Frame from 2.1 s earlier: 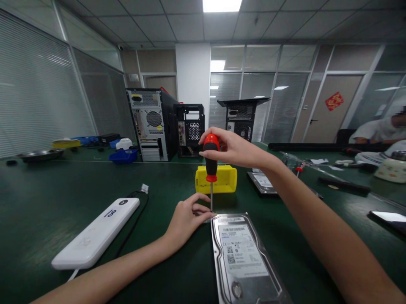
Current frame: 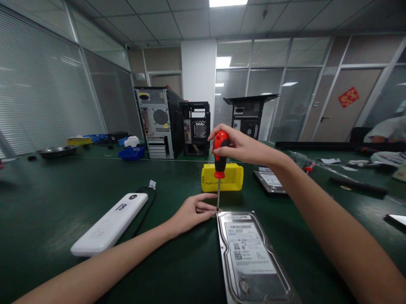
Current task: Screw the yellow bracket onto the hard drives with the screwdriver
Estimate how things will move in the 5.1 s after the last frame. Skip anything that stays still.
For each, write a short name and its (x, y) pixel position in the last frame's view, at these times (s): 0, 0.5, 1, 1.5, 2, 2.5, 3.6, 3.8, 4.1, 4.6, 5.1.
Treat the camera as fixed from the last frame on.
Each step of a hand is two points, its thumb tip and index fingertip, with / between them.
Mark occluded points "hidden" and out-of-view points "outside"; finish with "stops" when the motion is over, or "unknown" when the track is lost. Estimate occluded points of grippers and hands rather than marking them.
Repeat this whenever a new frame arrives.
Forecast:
red and black screwdriver: (220, 161) (223, 160) (224, 160) (225, 161) (225, 161) (228, 166) stops
left hand: (217, 214)/(219, 197) (216, 213)/(217, 197) (219, 211)/(218, 197) (219, 212)/(218, 193) (216, 201)/(219, 193) (219, 208)/(218, 194) (219, 209)/(219, 196) (220, 214)/(220, 196) (219, 212)/(219, 195) (217, 214)/(218, 195) (217, 214)/(218, 196)
right hand: (214, 152)/(209, 142) (215, 153)/(214, 136) (224, 153)/(217, 137) (225, 154)/(218, 140) (224, 155)/(219, 140) (228, 162)/(217, 148) (225, 153)/(218, 144) (224, 152)/(217, 144) stops

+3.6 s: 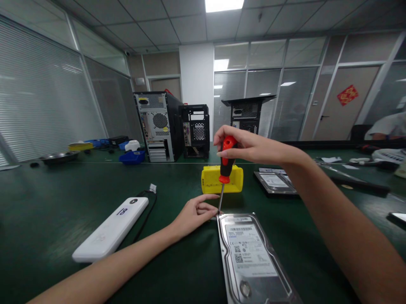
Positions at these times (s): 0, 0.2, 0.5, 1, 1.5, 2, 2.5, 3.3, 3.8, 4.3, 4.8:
red and black screwdriver: (226, 166) (226, 166) (227, 164) (227, 166) (226, 166) (224, 166) (219, 166) (219, 163) stops
right hand: (222, 156)/(215, 147) (221, 155)/(214, 147) (223, 154)/(214, 144) (222, 155)/(213, 145) (221, 156)/(213, 145) (220, 157)/(211, 143) (206, 160)/(205, 144) (205, 149)/(208, 143) (210, 146)/(207, 141) (208, 149)/(209, 142) (205, 146)/(205, 148)

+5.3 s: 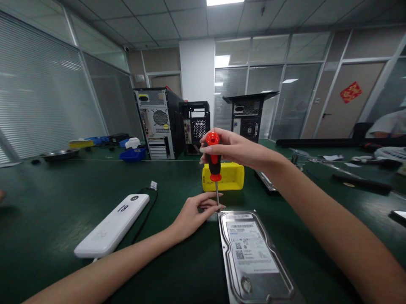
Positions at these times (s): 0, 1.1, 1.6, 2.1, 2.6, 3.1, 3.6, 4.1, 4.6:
left hand: (221, 206)/(223, 195) (221, 208)/(223, 195) (220, 205)/(223, 198) (220, 206)/(224, 198) (220, 206)/(224, 196) (213, 195)/(220, 195) (209, 191)/(219, 194) stops
right hand: (207, 151)/(203, 143) (206, 138)/(201, 141) (209, 136)/(201, 141) (208, 140)/(205, 138) (202, 152)/(204, 144) (210, 142)/(204, 141) (213, 145)/(211, 146) (207, 149)/(216, 144) (214, 143)/(216, 140)

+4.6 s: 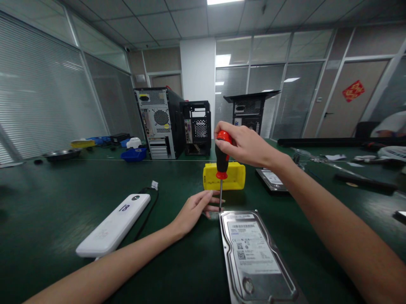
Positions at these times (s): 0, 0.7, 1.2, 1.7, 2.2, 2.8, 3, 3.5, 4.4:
red and black screwdriver: (222, 161) (222, 162) (223, 162) (218, 161) (225, 160) (219, 156) (236, 137) (263, 164) (253, 188)
left hand: (213, 192)/(221, 192) (213, 192)/(221, 192) (213, 192)/(221, 193) (213, 191)/(222, 194) (213, 191)/(222, 193) (213, 191)/(222, 194) (213, 192)/(223, 197) (212, 192)/(223, 197) (206, 189)/(209, 198)
right hand: (215, 143)/(217, 140) (209, 144)/(223, 144) (214, 143)/(213, 139) (209, 150)/(207, 146) (209, 148)/(213, 139) (211, 142)/(210, 127) (228, 115)/(230, 107) (245, 150)/(248, 146) (248, 169)/(250, 167)

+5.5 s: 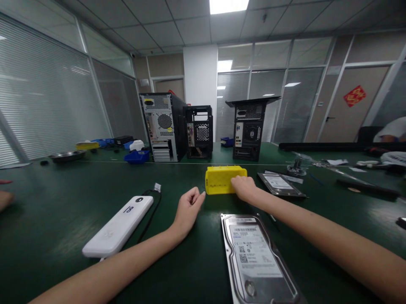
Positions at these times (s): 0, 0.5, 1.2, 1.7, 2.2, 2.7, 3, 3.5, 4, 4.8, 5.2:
red and black screwdriver: (255, 192) (255, 192) (255, 192) (255, 192) (255, 192) (255, 192) (255, 192) (255, 192) (253, 192) (260, 178) (239, 178)
small screw: hidden hidden (228, 200) (229, 247) (228, 254) (223, 242) (221, 235) (221, 238) (220, 238) (218, 225) (229, 248)
left hand: (205, 193)/(195, 204) (208, 194)/(197, 204) (226, 231)/(225, 199) (220, 263)/(222, 195) (219, 263)/(224, 196) (215, 249)/(224, 196) (220, 244)/(224, 197) (225, 241)/(229, 197) (221, 241)/(229, 201) (218, 227)/(224, 199) (232, 254)/(242, 221)

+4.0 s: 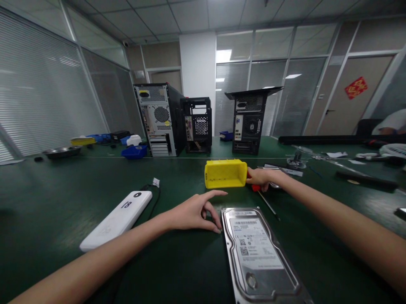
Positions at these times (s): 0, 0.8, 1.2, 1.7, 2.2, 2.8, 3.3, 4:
red and black screwdriver: (255, 185) (263, 171) (245, 169) (246, 173) (249, 172) (238, 168) (237, 171) (238, 180)
small screw: (221, 231) (218, 219) (230, 242) stops
left hand: (222, 234)/(230, 194) (218, 221)/(224, 193) (233, 248)/(243, 215) (230, 248)/(240, 212) (224, 246)/(239, 238) (223, 245)/(235, 243) (225, 245)/(232, 245) (225, 249)/(230, 243)
right hand: (245, 183)/(247, 182) (256, 167)/(253, 157) (243, 166)/(235, 149) (243, 171)/(235, 152) (244, 170)/(235, 150) (234, 161)/(224, 136) (238, 173)/(230, 132) (240, 192)/(228, 141)

